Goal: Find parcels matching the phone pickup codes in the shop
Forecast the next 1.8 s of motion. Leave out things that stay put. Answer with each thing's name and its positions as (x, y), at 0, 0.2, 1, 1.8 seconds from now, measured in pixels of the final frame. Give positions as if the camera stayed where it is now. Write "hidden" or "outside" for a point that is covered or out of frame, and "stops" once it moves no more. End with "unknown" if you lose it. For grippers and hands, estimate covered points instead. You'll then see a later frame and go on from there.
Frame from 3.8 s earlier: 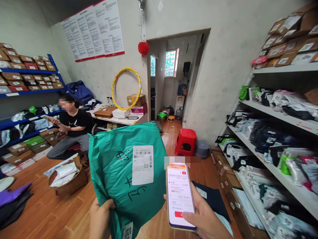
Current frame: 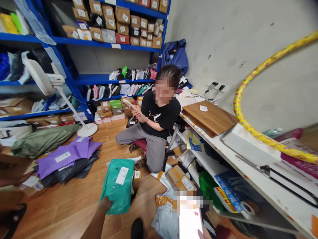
smartphone with lit screen: hidden (170, 215) outside hidden

